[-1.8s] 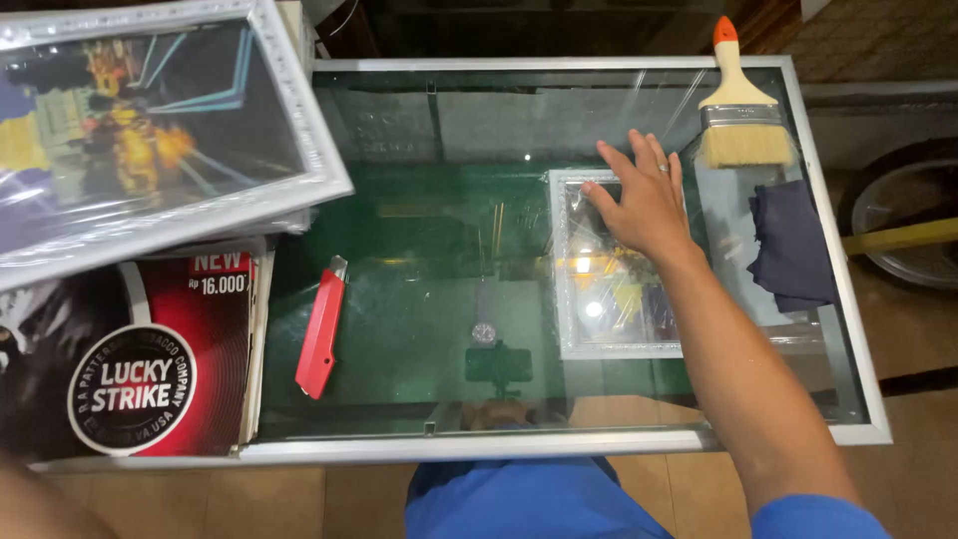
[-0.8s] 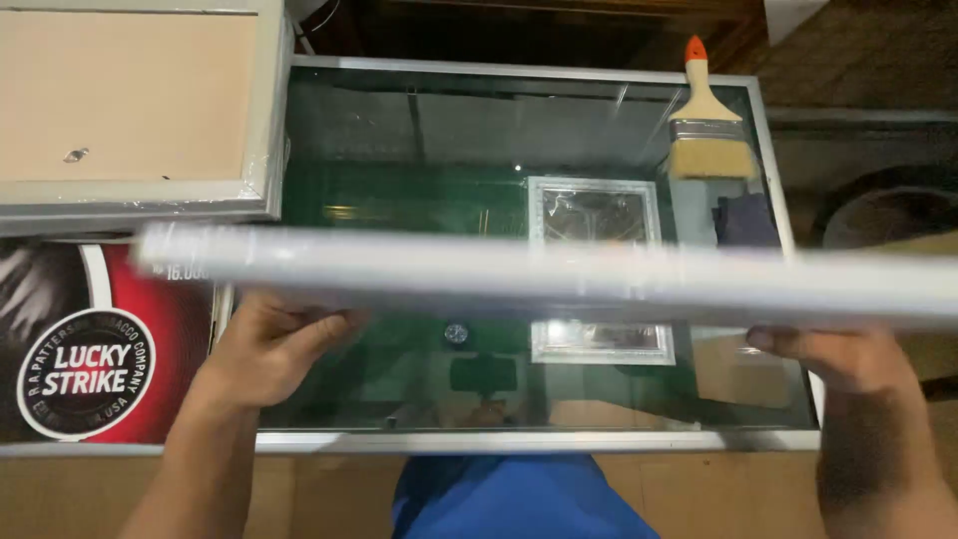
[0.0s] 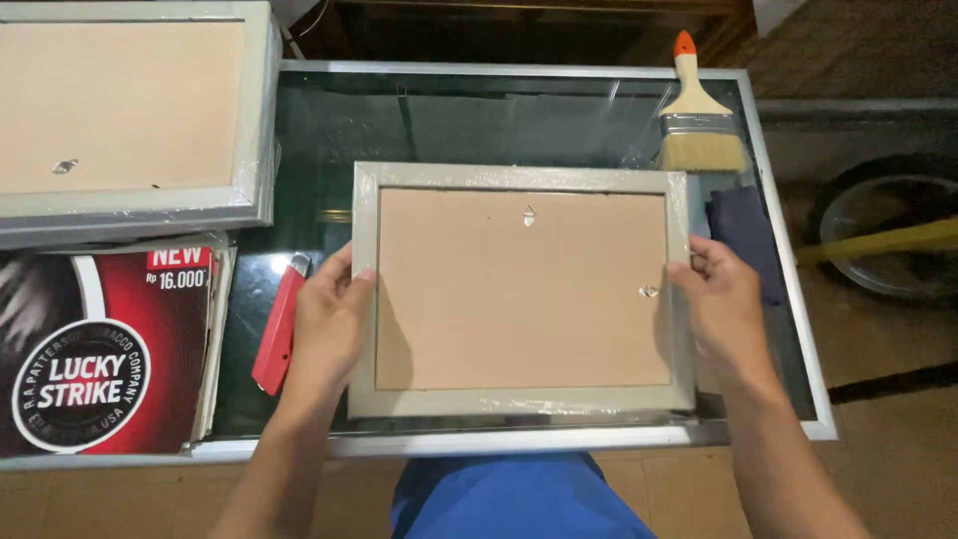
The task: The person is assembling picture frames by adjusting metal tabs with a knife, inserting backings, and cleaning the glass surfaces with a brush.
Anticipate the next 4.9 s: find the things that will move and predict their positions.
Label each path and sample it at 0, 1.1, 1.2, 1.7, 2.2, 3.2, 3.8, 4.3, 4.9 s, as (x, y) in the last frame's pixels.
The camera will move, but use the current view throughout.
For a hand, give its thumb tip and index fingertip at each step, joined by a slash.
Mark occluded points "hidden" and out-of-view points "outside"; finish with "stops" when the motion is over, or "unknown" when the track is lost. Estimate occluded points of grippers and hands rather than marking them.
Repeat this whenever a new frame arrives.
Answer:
white picture frame: (522, 287) (516, 268) (517, 268) (520, 270) (517, 273) stops
red utility knife: (280, 325) (288, 304) (288, 303) (340, 279) (383, 207) (490, 284) (639, 183) (426, 184) (555, 213)
left hand: (369, 280)/(367, 246) (342, 285)/(314, 249) (312, 313)/(284, 276) (357, 286)/(349, 241) (362, 232)/(374, 204) (462, 297)/(433, 302) (603, 175)/(594, 184) (391, 190)/(390, 188) (542, 232)/(556, 208)
right hand: (671, 272)/(676, 243) (644, 252)/(661, 217) (644, 254)/(660, 217) (648, 255)/(661, 217) (646, 257)/(658, 220) (652, 256)/(667, 223) (645, 256)/(661, 219) (644, 258)/(658, 219) (658, 256)/(659, 218)

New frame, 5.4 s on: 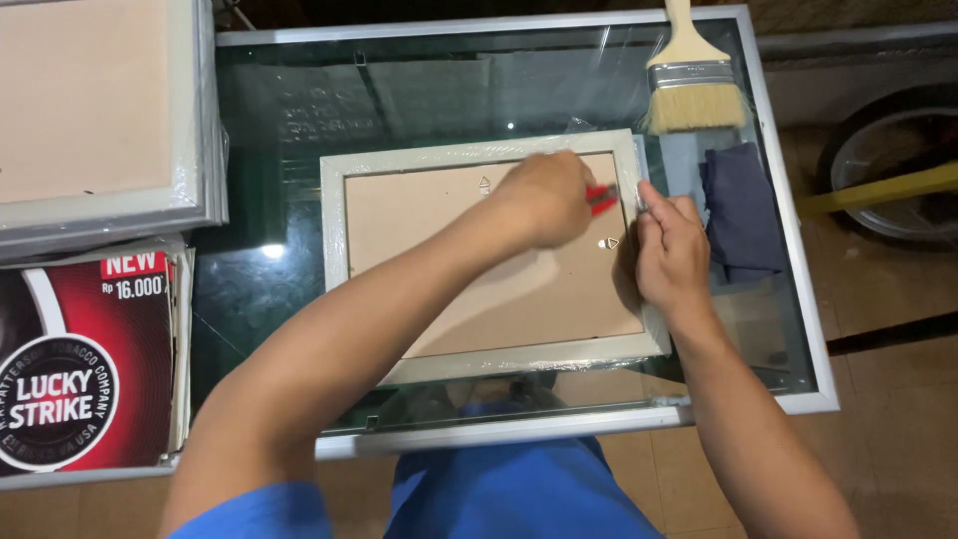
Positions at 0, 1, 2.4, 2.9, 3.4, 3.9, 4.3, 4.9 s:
red utility knife: (596, 198) (411, 337) (613, 303) (497, 324) (313, 295) (317, 317) (320, 335) (324, 363)
left hand: (580, 209)/(583, 206) (381, 319)/(388, 330) (578, 307)/(581, 305) (472, 290)/(473, 300) (276, 302)/(301, 291) (301, 202)/(308, 202) (288, 275)/(295, 288) (306, 369)/(278, 388)
right hand: (648, 221)/(639, 183) (632, 223)/(638, 182) (643, 213)/(639, 182) (638, 216)/(635, 185) (636, 219)/(635, 188) (629, 229)/(637, 187) stops

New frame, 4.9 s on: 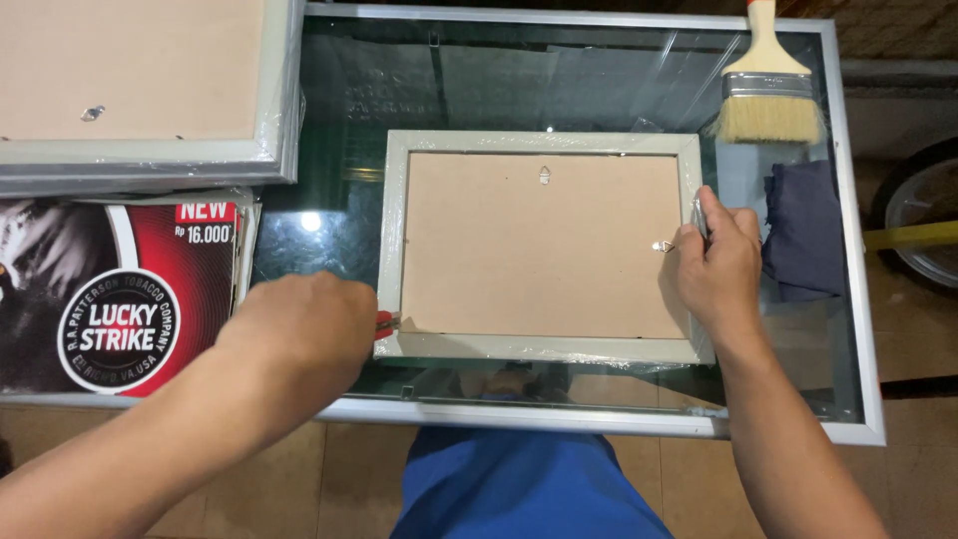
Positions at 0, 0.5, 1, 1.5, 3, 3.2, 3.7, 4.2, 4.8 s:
red utility knife: (382, 323) (678, 155) (610, 156) (374, 155) (278, 269) stops
left hand: (366, 326)/(336, 341) (635, 143)/(633, 141) (564, 146)/(561, 151) (329, 153)/(353, 159) (443, 160)/(446, 143) (451, 162)/(454, 153) (456, 168)/(456, 162) (403, 258)/(401, 253) (406, 290)/(404, 281)
right hand: (690, 233)/(703, 197) (694, 235)/(707, 196) (691, 238)/(707, 199) (685, 240)/(704, 195) (630, 174)/(636, 157) (616, 168)/(620, 160) (619, 169)/(624, 165) (674, 266)/(684, 267) (670, 299)/(674, 294)

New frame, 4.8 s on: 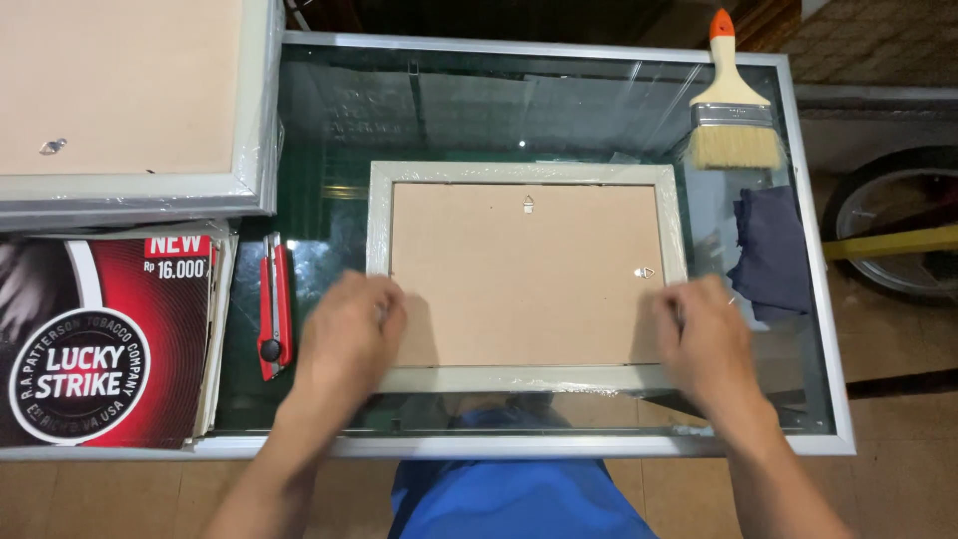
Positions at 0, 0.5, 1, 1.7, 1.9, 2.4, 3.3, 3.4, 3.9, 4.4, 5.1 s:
white picture frame: (527, 274) (530, 272) (531, 272) (532, 274) (531, 271) (531, 272) (535, 287) (535, 289) (534, 294) (521, 286) (531, 292)
left hand: (399, 311)/(396, 302) (427, 361)/(422, 367) (440, 369)/(433, 373) (385, 272)/(375, 278) (385, 269)/(377, 276) (410, 205)/(404, 200) (449, 192)/(442, 187) (448, 192)/(443, 187) (427, 201)/(434, 183) (393, 208)/(384, 174) (393, 202)/(392, 180)
right hand: (656, 311)/(659, 306) (634, 368)/(630, 361) (635, 363)/(630, 361) (675, 273)/(684, 278) (666, 271)/(682, 271) (637, 202)/(641, 198) (607, 197)/(621, 192) (609, 197)/(622, 193) (627, 205)/(625, 204) (669, 256)/(657, 267) (670, 276)/(659, 283)

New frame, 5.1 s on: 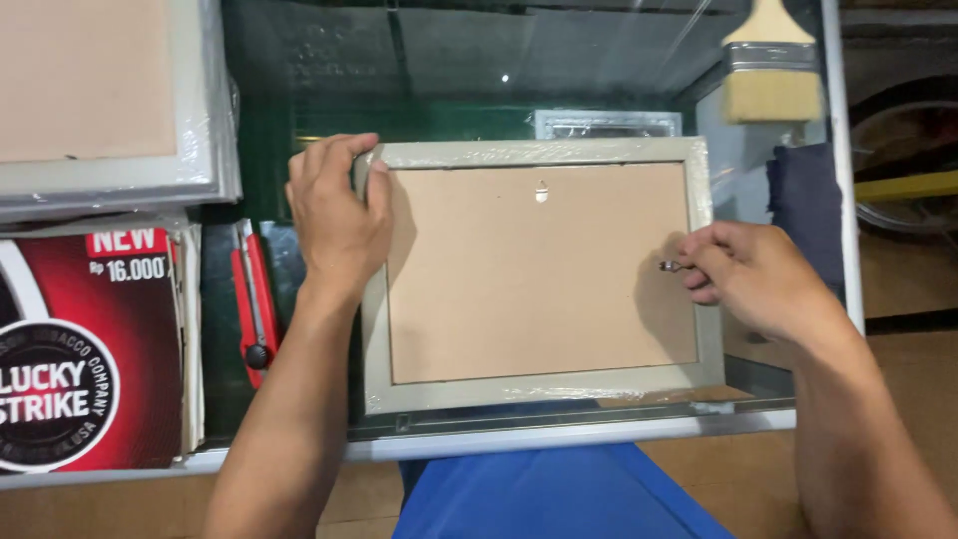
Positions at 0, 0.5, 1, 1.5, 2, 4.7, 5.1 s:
white picture frame: (539, 271) (539, 272) (535, 279) (560, 305) stops
brown backing board: (539, 271) (541, 273) (550, 279) (699, 113) (558, 14) (560, 45) (560, 45)
clear plastic film: hidden hidden hidden (554, 328) (554, 328) (529, 253) (510, 103)
left hand: (379, 174)/(376, 147) (377, 173)/(373, 148) (370, 170)/(373, 151) (412, 167)/(412, 125) (402, 89)/(382, 57) unknown
right hand: (693, 252)/(679, 258) (672, 261)/(677, 261) (702, 243)/(700, 258) (923, 183)/(926, 156) (701, 30)/outside (500, 218)/(504, 210) (546, 135)/(541, 132)

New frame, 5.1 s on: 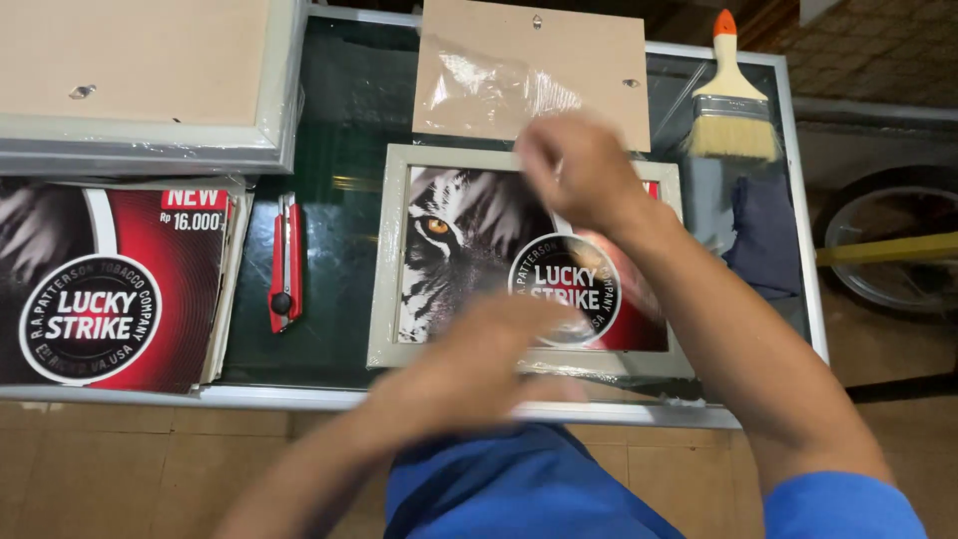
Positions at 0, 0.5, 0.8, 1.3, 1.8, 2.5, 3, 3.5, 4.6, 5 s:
white picture frame: (534, 260) (534, 260) (552, 262) (550, 260) (551, 259) (553, 268) (564, 269) (575, 256) (562, 238) (565, 241)
Lucky Strike tiger card: (531, 260) (531, 260) (531, 260) (552, 255) (551, 259) (563, 260) (607, 436) (624, 505) hidden hidden
clear plastic film: (506, 102) (555, 89) stops
left hand: (569, 397)/(579, 321) (481, 146)/(473, 127) (475, 146)/(464, 114) (475, 150)/(455, 114) (452, 136)/(442, 110) (469, 163)/(451, 128) (445, 129)/(439, 139) (437, 120)/(436, 121) (423, 155)/(419, 139) (424, 153)/(418, 144)
right hand: (538, 146)/(533, 142) (620, 176)/(619, 151) (681, 218)/(662, 197) (662, 217)/(648, 198) (670, 212)/(657, 199) (689, 227)/(686, 223) unknown

